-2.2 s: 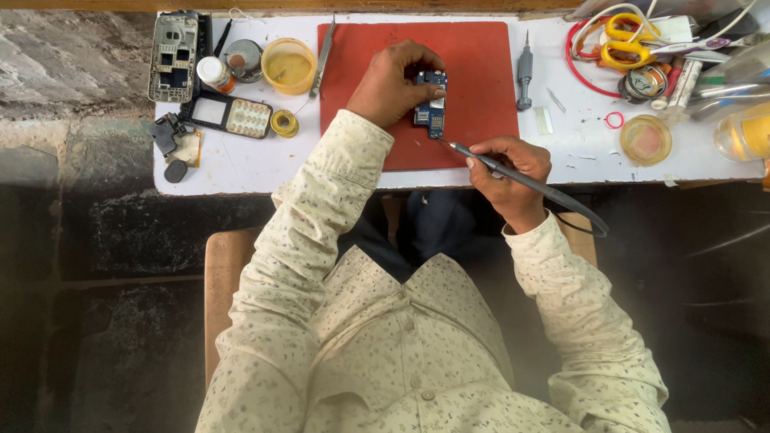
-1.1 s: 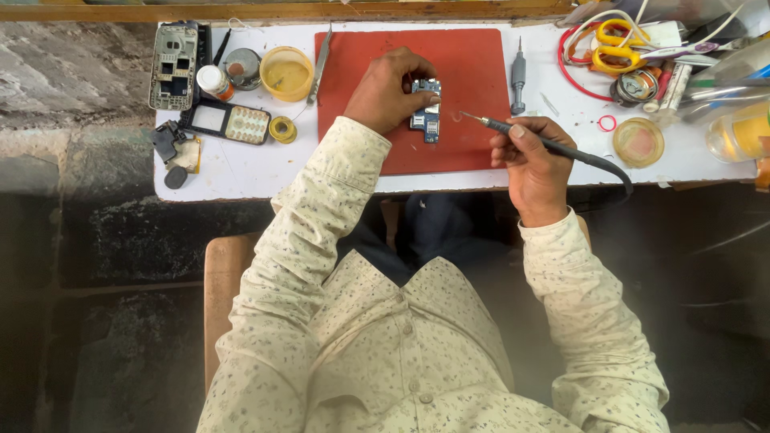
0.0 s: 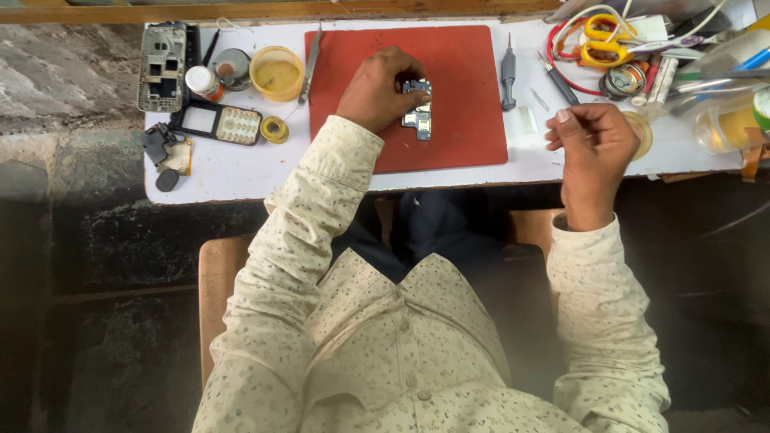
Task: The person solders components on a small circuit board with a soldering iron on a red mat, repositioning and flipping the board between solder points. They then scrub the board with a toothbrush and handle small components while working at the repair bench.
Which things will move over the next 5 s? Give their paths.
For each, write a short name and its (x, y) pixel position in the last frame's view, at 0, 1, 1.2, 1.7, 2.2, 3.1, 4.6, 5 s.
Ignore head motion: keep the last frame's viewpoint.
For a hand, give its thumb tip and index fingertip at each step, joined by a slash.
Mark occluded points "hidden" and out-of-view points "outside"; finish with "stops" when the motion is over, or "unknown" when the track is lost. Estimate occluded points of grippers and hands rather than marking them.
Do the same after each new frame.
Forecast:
small blue circuit board: (419, 111) (422, 111) (425, 110) (432, 112) (433, 113) (434, 115) (425, 119) (425, 119)
black soldering iron: (573, 100) (566, 111) (571, 111) (579, 118) stops
purple and white toothbrush: hidden hidden hidden hidden hidden hidden (478, 234) (494, 192)
left hand: (424, 100)/(418, 78) (428, 101)/(424, 77) (430, 98)/(426, 76) (440, 97)/(435, 78) (439, 93)/(434, 80) (440, 93)/(434, 83) (439, 177)/(440, 169) (435, 160)/(414, 133)
right hand: (561, 117)/(566, 121) (573, 136)/(582, 122) (581, 134)/(590, 120) (765, 139)/outside outside (723, 95)/(717, 81) (509, 266)/(522, 257) (502, 226)/(503, 204)

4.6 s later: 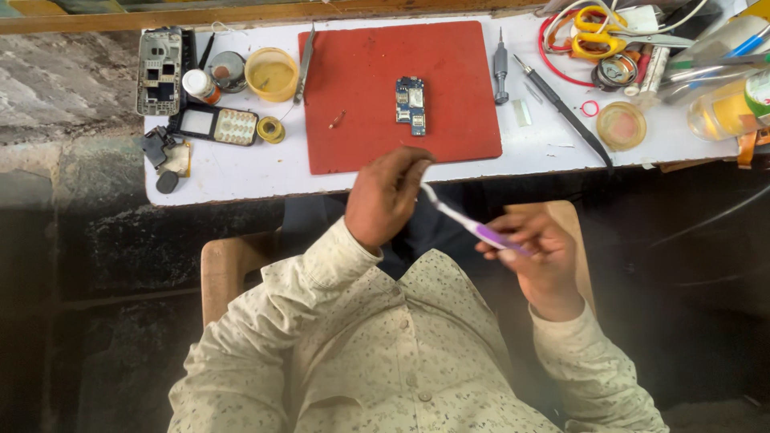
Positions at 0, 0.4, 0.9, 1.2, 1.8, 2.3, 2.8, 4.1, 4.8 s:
small blue circuit board: (411, 106) (411, 106) (414, 105) (411, 105) (419, 117) (426, 124) (424, 101) (430, 94) (427, 92)
purple and white toothbrush: (470, 224) (485, 181) (499, 78) (502, 84) (512, 92) stops
clear plastic spray bottle: (740, 106) (740, 106) (740, 106) (740, 106) (740, 106) (740, 106) (740, 106) outside outside
left hand: (427, 164)/(428, 157) (423, 148)/(401, 122) (423, 124)/(395, 103) (412, 124)/(393, 101) (414, 133)/(402, 103) (423, 148)/(414, 110) (398, 81)/(432, 77) (402, 78)/(435, 73) (396, 72)/(430, 72)
right hand: (501, 251)/(513, 242) (493, 213)/(494, 191) (498, 107)/(505, 87) (506, 115)/(510, 99) (458, 119)/(460, 99) (463, 121)/(458, 95) (454, 100)/(463, 84) outside outside

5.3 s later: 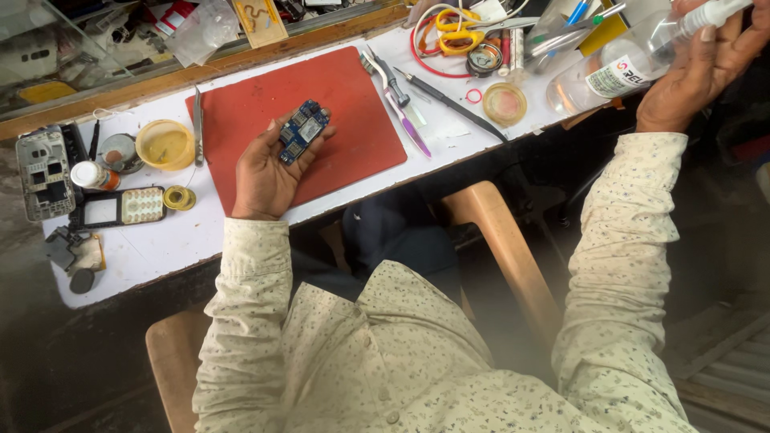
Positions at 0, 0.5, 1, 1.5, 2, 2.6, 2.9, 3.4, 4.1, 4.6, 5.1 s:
small blue circuit board: (303, 131) (304, 129) (302, 129) (289, 130) (288, 128) (284, 133) (283, 134) (285, 136) (290, 132) stops
clear plastic spray bottle: (626, 69) (626, 57) (615, 68) (596, 70) (567, 136) (297, 254) (293, 251) (316, 240) (615, 91) (591, 56) (558, 71)
left hand: (271, 123)/(306, 112) (272, 123)/(307, 111) (268, 122)/(302, 110) (255, 120)/(294, 104) (253, 119)/(293, 106) (250, 124)/(289, 110) (248, 125)/(288, 111) (251, 127)/(292, 116) (254, 120)/(295, 108) stops
right hand: (702, 31)/outside (681, 4)/outside (663, 3)/outside (617, 13)/(617, 8) (606, 91)/(626, 63) (311, 192)/(312, 163) (304, 182)/(306, 156) (338, 158)/(344, 131) (708, 33)/(693, 28) outside (388, 130)/(390, 109)

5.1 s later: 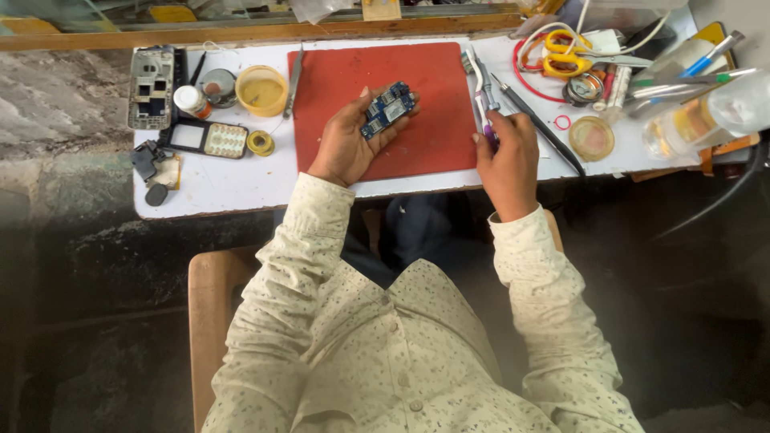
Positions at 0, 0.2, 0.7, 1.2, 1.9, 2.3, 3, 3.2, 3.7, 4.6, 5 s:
small blue circuit board: (389, 109) (384, 107) (381, 107) (378, 103) (372, 104) (369, 103) (369, 105) (367, 104) (372, 108) (377, 110) (381, 107)
purple and white toothbrush: (481, 108) (479, 110) (480, 112) (397, 172) (402, 161) (382, 178) (374, 146) (378, 161) (389, 133) (413, 142) (422, 130)
left hand: (362, 88)/(398, 88) (357, 86)/(395, 86) (336, 78)/(388, 78) (335, 79)/(385, 78) (310, 82)/(377, 75) (304, 82)/(376, 74) (310, 82)/(375, 78) (311, 82)/(374, 78) (325, 81)/(381, 83) (366, 97)/(385, 81) (379, 103)/(390, 82)
right hand: (480, 134)/(490, 114) (479, 131)/(485, 113) (487, 138)/(492, 114) (408, 199)/(395, 169) (406, 193)/(392, 158) (395, 203)/(380, 170) (387, 180)/(376, 149) (389, 195)/(376, 159) (398, 166)/(387, 135) (423, 168)/(416, 141) (426, 159)/(420, 131)

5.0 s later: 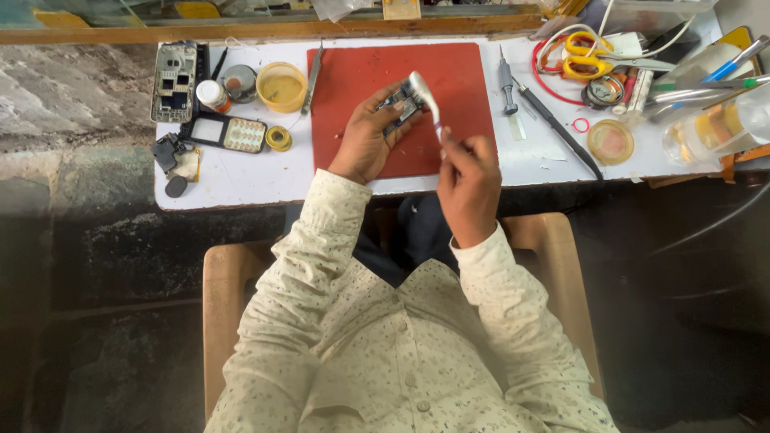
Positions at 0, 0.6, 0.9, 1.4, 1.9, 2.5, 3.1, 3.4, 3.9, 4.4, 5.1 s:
small blue circuit board: (399, 107) (402, 110) (399, 110) (400, 108) (410, 118) (407, 99) (364, 100) stops
purple and white toothbrush: (439, 131) (440, 142) (443, 153) (445, 155) (463, 96) (459, 118) (411, 150) (415, 149) (400, 166) (416, 161) (402, 162)
left hand: (397, 102)/(409, 82) (393, 103)/(412, 85) (393, 106)/(411, 88) (392, 105)/(407, 82) (400, 114)/(420, 84) (409, 120)/(415, 65) (345, 78)/(383, 83) (348, 79)/(381, 88) (353, 79)/(386, 93) (345, 78)/(384, 92) (344, 79)/(383, 92)
right hand: (444, 159)/(438, 131) (449, 168)/(443, 137) (453, 180)/(447, 149) (454, 177)/(451, 154) (446, 129)/(454, 106) (432, 112)/(433, 108) (422, 181)/(420, 154) (423, 174)/(421, 144) (409, 192)/(404, 160) (426, 186)/(420, 154) (414, 190)/(407, 159)

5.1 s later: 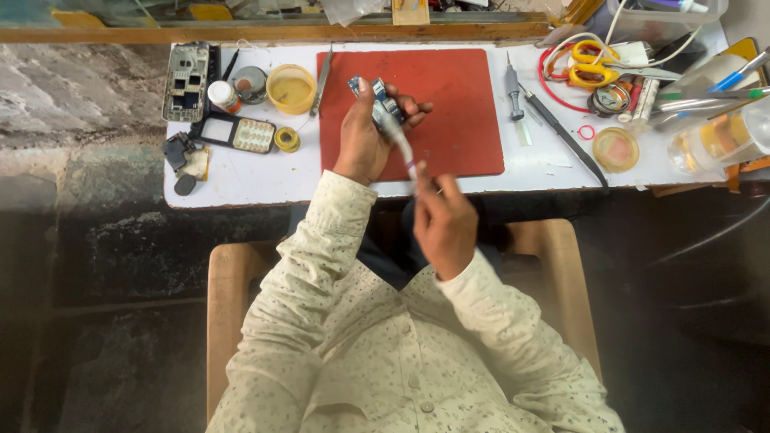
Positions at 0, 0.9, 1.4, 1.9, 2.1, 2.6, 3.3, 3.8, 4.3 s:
small blue circuit board: (377, 105) (385, 109) (391, 112) stops
purple and white toothbrush: (410, 165) (400, 139) (402, 130) (409, 157) (405, 128) (410, 152) (407, 129) (413, 143) (410, 163)
left hand: (355, 81)/(393, 95) (347, 80)/(399, 80) (357, 80)/(396, 86) (360, 82)/(394, 91) (365, 82)/(400, 92) stops
right hand: (422, 193)/(416, 161) (410, 170)/(405, 136) (412, 160)/(406, 128) (419, 181)/(413, 151) (414, 162)/(409, 128) (418, 176)/(412, 144) (417, 161)/(413, 129) (421, 172)/(416, 141) (418, 186)/(413, 154)

